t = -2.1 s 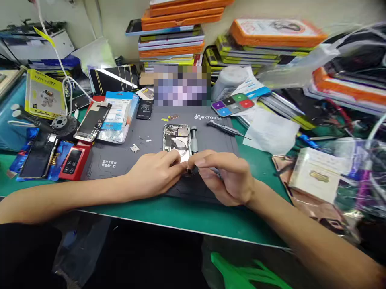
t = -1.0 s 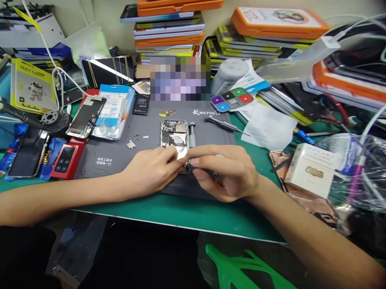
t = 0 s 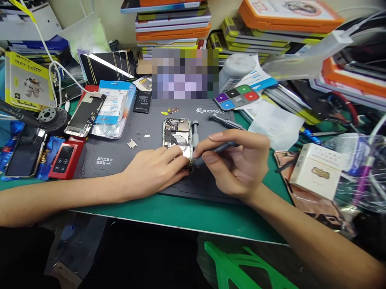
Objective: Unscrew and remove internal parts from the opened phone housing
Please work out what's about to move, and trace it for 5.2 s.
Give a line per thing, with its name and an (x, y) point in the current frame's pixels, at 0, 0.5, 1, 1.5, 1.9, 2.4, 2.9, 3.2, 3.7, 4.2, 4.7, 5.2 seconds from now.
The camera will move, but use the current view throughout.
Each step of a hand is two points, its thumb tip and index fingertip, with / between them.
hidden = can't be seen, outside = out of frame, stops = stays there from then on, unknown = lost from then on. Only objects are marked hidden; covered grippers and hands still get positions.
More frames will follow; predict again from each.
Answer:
dark gray precision screwdriver: (218, 149) (249, 128) (231, 115) (234, 125) (191, 154) (186, 155) (176, 164) (172, 161) (179, 159) (220, 114) (210, 128) hidden
blue-gray screwdriver with silver cap: (228, 123) (228, 123) (228, 123) (228, 123) (228, 123) (228, 123) (228, 123) (228, 123) (228, 123) (225, 120) (224, 118) (220, 129)
small black speaker module: hidden hidden hidden (118, 153) (109, 151) stops
left hand: (189, 173)/(181, 163) (184, 168)/(182, 165) (175, 167)/(184, 163) (111, 139)/(116, 146) (110, 134)/(103, 142) (145, 159)/(149, 156) (150, 170)/(151, 170) (156, 167)/(153, 169) (162, 169)/(157, 168) (161, 171)/(157, 172) (162, 174)/(152, 176) (162, 175)/(151, 177)
right hand: (206, 155)/(211, 142) (237, 125)/(250, 107) (211, 122)/(218, 99) (220, 127)/(235, 97) (182, 163)/(189, 139) (181, 163)/(185, 141) (171, 170)/(170, 152) (181, 168)/(168, 149) (173, 167)/(176, 145) (212, 123)/(210, 104) (217, 119)/(218, 120) (212, 132)/(225, 113)

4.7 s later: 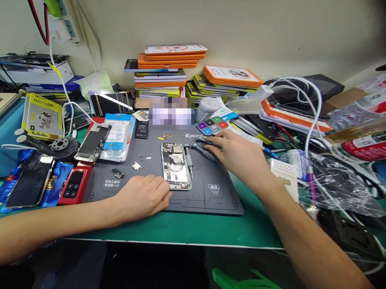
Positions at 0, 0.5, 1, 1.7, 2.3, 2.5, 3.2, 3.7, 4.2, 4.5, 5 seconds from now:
dark gray precision screwdriver: (203, 151) hidden hidden (193, 156) stops
blue-gray screwdriver with silver cap: (211, 143) (212, 154) (185, 167) (179, 173) (179, 173) (181, 174) (195, 167) (201, 163) (189, 169) (190, 176) (189, 177)
left hand: (169, 193)/(159, 195) (169, 193)/(158, 196) (171, 197)/(161, 201) (173, 199)/(163, 201) (175, 199)/(163, 201) (175, 198)/(163, 200) (166, 184)/(172, 184) (170, 184)/(168, 184) (173, 188)/(162, 193) (170, 187)/(162, 190) (172, 189)/(165, 190)
right hand: (207, 144)/(207, 144) (207, 156)/(214, 142) (182, 175)/(184, 156) (171, 180)/(174, 162) (182, 180)/(176, 163) (184, 182)/(182, 159) (191, 175)/(195, 154) (196, 173)/(208, 150) (187, 176)/(191, 158) (188, 182)/(187, 169) (193, 184)/(188, 171)

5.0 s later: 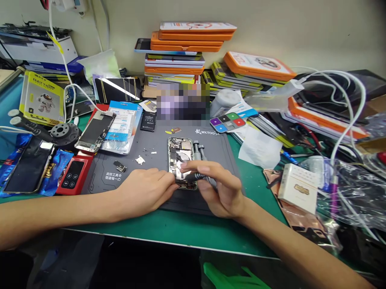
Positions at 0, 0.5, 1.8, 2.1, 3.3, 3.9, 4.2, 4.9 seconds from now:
blue-gray screwdriver with silver cap: (199, 177) (199, 173) (187, 179) (187, 177) (188, 177) (190, 176) (192, 183) (190, 192)
left hand: (176, 186)/(168, 187) (180, 189)/(166, 187) (179, 195)/(170, 192) (179, 195)/(169, 192) (180, 194)/(171, 192) (180, 195)/(172, 191) (180, 197)/(169, 195) (179, 185)/(174, 184)
right hand: (200, 184)/(200, 170) (197, 179)/(206, 160) (185, 180)/(175, 177) (184, 180)/(175, 178) (184, 180)/(176, 177) (184, 178)/(175, 168) (189, 182)/(181, 181) (195, 182)/(184, 187)

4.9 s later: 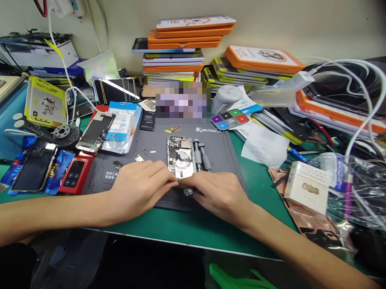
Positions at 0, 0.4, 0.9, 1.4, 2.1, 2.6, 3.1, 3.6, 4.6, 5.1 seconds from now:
blue-gray screwdriver with silver cap: (188, 191) (184, 204) (197, 196) (204, 181) (205, 178) (220, 147) (221, 146) (222, 148) stops
small silver metal bracket: hidden hidden (170, 187) (170, 190) (156, 172) (152, 171) stops
left hand: (176, 184)/(172, 183) (169, 187)/(162, 188) (168, 190)/(162, 189) (173, 199)/(164, 188) (153, 174)/(148, 170) (121, 152)/(121, 153) (115, 164)/(118, 161) (120, 167)/(117, 167) (121, 169)/(120, 171) (122, 175)/(123, 171)
right hand: (193, 181)/(182, 185) (179, 195)/(176, 195) (187, 182)/(183, 182) (202, 170)/(188, 167) (199, 168)/(188, 165) (211, 147)/(208, 131) (214, 143)/(214, 124) stops

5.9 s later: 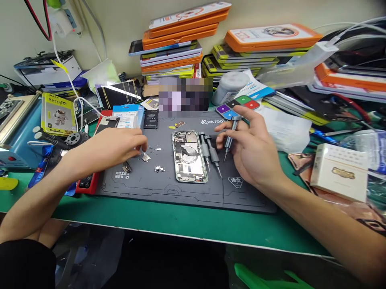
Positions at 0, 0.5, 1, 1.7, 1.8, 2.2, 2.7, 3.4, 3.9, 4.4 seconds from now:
left hand: (139, 150)/(141, 152) (144, 155)/(146, 155) (145, 156)/(147, 156) (145, 157)/(145, 158) (145, 156)/(146, 157) (148, 155)/(147, 157) (147, 156)/(144, 157) (142, 156)/(142, 155) (159, 170)/(158, 164) (162, 170)/(158, 171)
right hand: (222, 133)/(235, 109) (226, 131)/(237, 106) (228, 132)/(235, 107) (224, 131)/(230, 107) (224, 131)/(229, 108) (224, 131)/(226, 111) (224, 130)/(224, 112) (219, 130)/(220, 114) stops

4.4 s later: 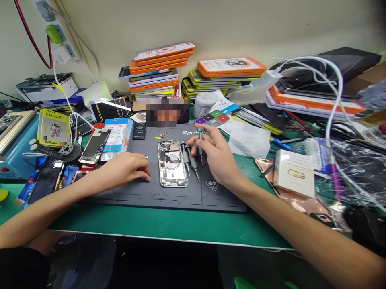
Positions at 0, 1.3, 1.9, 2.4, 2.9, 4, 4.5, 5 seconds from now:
small silver metal bracket: (147, 176) (147, 176) (147, 176) (147, 176) hidden (167, 174) stops
left hand: (149, 177)/(146, 178) (156, 175)/(154, 175) (150, 169)/(157, 173) (148, 163)/(154, 166) (152, 182)/(151, 183) (169, 180)/(165, 176) (163, 188)/(166, 182) (163, 190)/(169, 179)
right hand: (196, 141)/(196, 127) (196, 144)/(195, 130) (196, 145)/(195, 130) (197, 144)/(196, 129) (197, 142)/(196, 128) (196, 142)/(195, 128) (197, 141)/(196, 127) (195, 154)/(186, 138)

